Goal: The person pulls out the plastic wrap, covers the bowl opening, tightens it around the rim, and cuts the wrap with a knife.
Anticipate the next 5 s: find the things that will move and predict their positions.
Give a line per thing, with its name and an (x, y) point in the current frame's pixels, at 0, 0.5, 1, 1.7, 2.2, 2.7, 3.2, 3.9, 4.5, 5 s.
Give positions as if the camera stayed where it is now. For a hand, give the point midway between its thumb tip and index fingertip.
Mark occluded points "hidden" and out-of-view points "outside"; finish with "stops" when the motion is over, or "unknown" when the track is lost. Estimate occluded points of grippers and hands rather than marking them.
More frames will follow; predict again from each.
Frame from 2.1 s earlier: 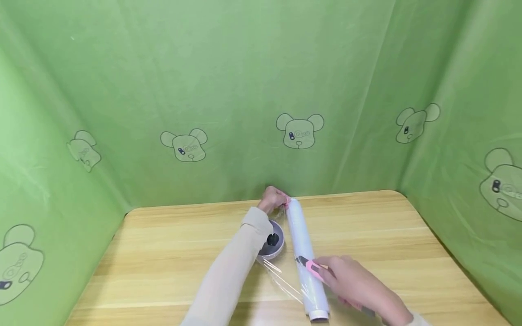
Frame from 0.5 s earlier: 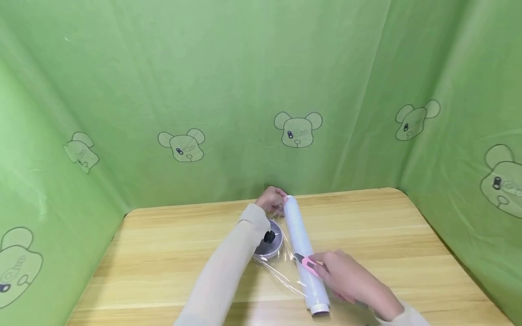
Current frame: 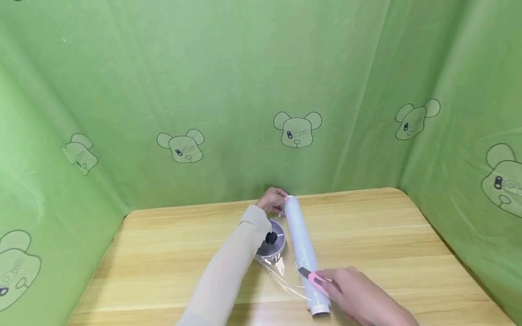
pink utility knife: (333, 292) (337, 308) (341, 313) (339, 298) (337, 298) (338, 298) (338, 302) (342, 305) (353, 320) (355, 323)
left hand: (300, 200) (299, 200) (299, 199) (297, 218) (304, 233) (308, 270) stops
right hand: (325, 276) (332, 299) (341, 299) (328, 285) (332, 284) (334, 284) (333, 289) (334, 293) (345, 308) (356, 308)

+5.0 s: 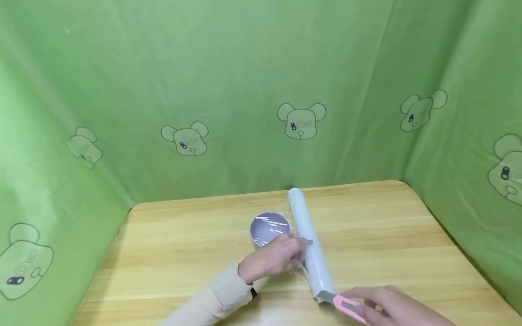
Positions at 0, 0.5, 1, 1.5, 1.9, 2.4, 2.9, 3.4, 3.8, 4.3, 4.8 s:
pink utility knife: (359, 313) (370, 276) (376, 266) (374, 252) (377, 244) stops
left hand: (311, 261) (303, 236) (280, 228) (275, 230) stops
right hand: (360, 299) (371, 261) (378, 246) (378, 237) (380, 233) (380, 231) unknown

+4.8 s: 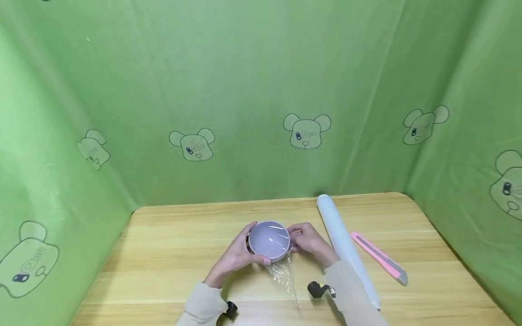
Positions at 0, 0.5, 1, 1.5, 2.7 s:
clear plastic wrap sheet: (277, 253) (275, 252) (275, 252) (272, 248) (271, 244)
right hand: (300, 236) (301, 263) (299, 277) (297, 256) (299, 248)

